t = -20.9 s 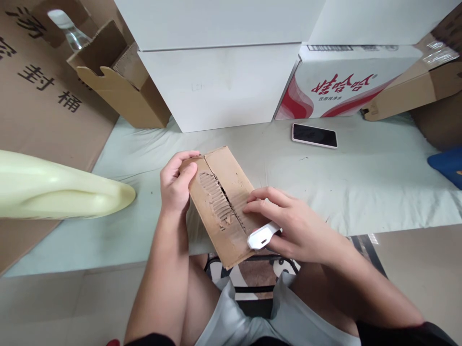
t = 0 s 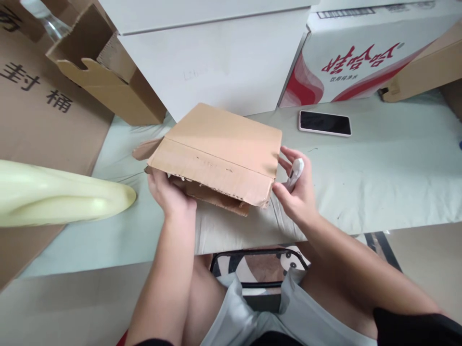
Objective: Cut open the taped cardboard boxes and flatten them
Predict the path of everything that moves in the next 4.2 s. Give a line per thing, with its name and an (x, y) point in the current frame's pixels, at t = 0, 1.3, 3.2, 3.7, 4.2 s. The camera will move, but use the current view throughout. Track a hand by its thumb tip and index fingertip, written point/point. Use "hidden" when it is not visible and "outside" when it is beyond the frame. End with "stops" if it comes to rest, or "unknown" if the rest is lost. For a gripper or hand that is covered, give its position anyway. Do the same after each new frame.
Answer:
small brown cardboard box: (215, 157) (237, 181) hidden hidden (160, 83)
white utility knife: (295, 175) (340, 168) outside (427, 189) (365, 172)
right hand: (268, 183)/(283, 152) (336, 171)/(299, 167) outside/(385, 189) (373, 181)/(363, 187) (323, 163)/(326, 169)

